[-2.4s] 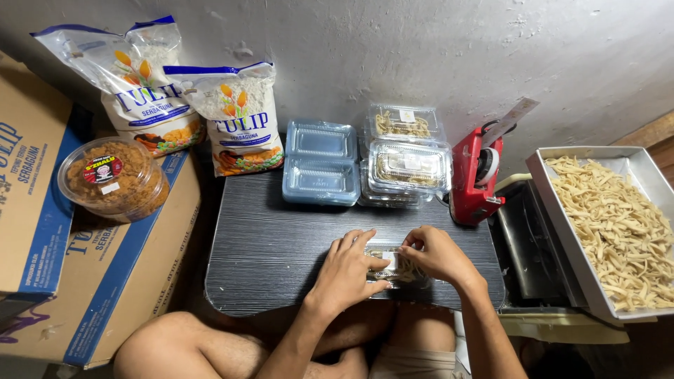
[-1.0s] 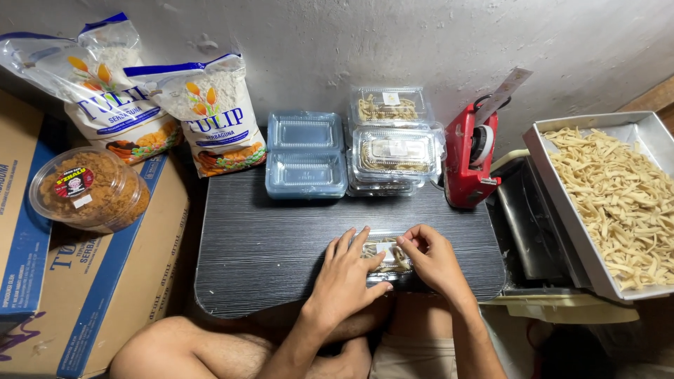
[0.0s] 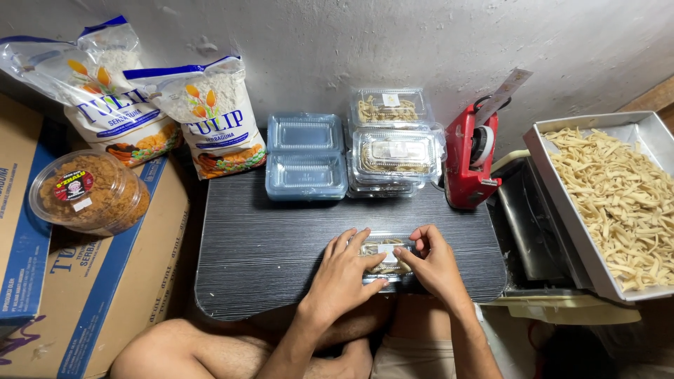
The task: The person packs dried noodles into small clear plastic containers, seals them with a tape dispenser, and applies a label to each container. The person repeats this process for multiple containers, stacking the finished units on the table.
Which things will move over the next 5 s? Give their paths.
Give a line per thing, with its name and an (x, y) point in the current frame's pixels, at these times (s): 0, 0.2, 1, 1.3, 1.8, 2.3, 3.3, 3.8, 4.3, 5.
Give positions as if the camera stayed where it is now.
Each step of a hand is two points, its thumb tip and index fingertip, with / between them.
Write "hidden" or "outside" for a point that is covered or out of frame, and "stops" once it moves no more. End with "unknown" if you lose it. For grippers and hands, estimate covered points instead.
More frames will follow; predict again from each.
piece of clear tape: hidden hidden hidden hidden hidden (489, 183) (486, 186) (487, 188) (476, 204) (398, 265)
left hand: (386, 283)/(385, 256) (386, 283)/(385, 255) (386, 275)/(383, 245) (360, 234)/(361, 228) (355, 231)/(357, 231) (357, 231)/(360, 233) (358, 233)/(360, 235) (356, 236)/(358, 238) (358, 243)/(359, 245) (394, 259)/(393, 262)
right hand: (397, 250)/(412, 243) (397, 250)/(412, 244) (487, 195)/(492, 189) (486, 182)/(489, 180) (484, 183)/(490, 181) (494, 184)/(493, 187) (488, 188)/(484, 194) (485, 190)/(483, 194) (476, 202)/(472, 203) (408, 274)/(402, 258)

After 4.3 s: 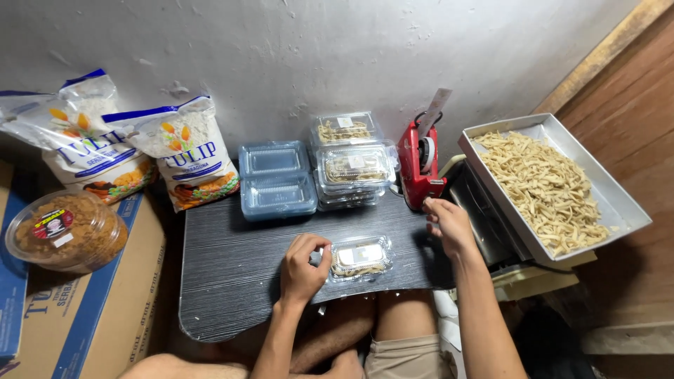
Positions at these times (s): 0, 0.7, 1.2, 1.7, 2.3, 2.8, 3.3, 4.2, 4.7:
piece of clear tape: (427, 202) (365, 259) hidden hidden hidden hidden hidden hidden hidden
left hand: (328, 247)/(330, 248) (360, 252)/(359, 255) (343, 254)/(342, 259) (346, 256)/(343, 259) (350, 261)/(348, 262) (345, 261)/(343, 261) (345, 256)/(339, 261) (333, 251)/(324, 245) (331, 262)/(312, 247)
right hand: (426, 200)/(424, 203) (375, 266)/(369, 253) (392, 253)/(390, 239) (370, 254)/(382, 235) (366, 253)/(383, 235) (356, 255)/(384, 234) (349, 256)/(385, 231) (357, 253)/(382, 233) (393, 259)/(387, 257)

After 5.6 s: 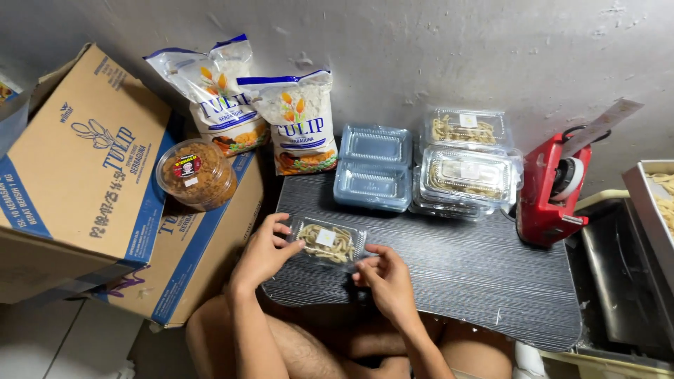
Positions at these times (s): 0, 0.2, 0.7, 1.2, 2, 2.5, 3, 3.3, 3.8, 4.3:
clear plastic container of noodles: (327, 242) (300, 220) (285, 192) stops
small white label: (326, 238) (299, 215) (284, 186) stops
left hand: (302, 242)/(288, 218) (277, 226)/(256, 210) (275, 216)/(259, 202) (354, 254)/(352, 243) (419, 281)/(417, 272) (419, 277)/(415, 270) (422, 276)/(418, 272) (424, 276)/(420, 271) (387, 215)/(387, 199) (380, 201)/(381, 195)
right hand: (360, 262)/(365, 249) (333, 242)/(340, 225) (318, 230)/(320, 207) (366, 267)/(366, 253) (420, 284)/(417, 286) (420, 281)/(419, 282) (424, 281)/(421, 280) (423, 281)/(422, 280) (452, 278)/(446, 291) (451, 272)/(436, 289)

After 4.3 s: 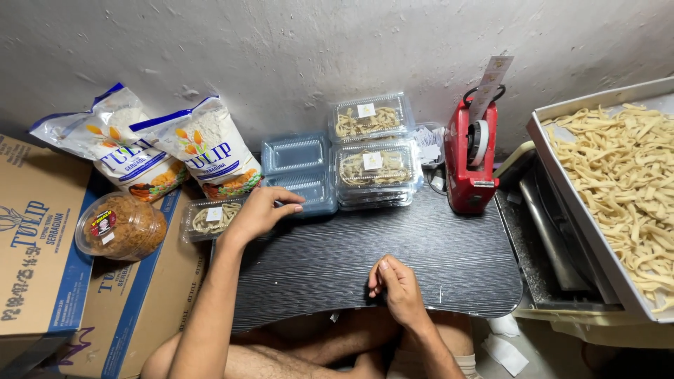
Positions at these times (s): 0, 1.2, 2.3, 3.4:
empty clear clamshell container: (298, 174) (345, 267) (369, 267) (368, 262)
left hand: (303, 208)/(306, 201) (355, 325)/(355, 322) (355, 314)/(337, 271) (358, 308)/(339, 264)
right hand: (381, 262)/(371, 282) (416, 269)/(414, 282) outside outside

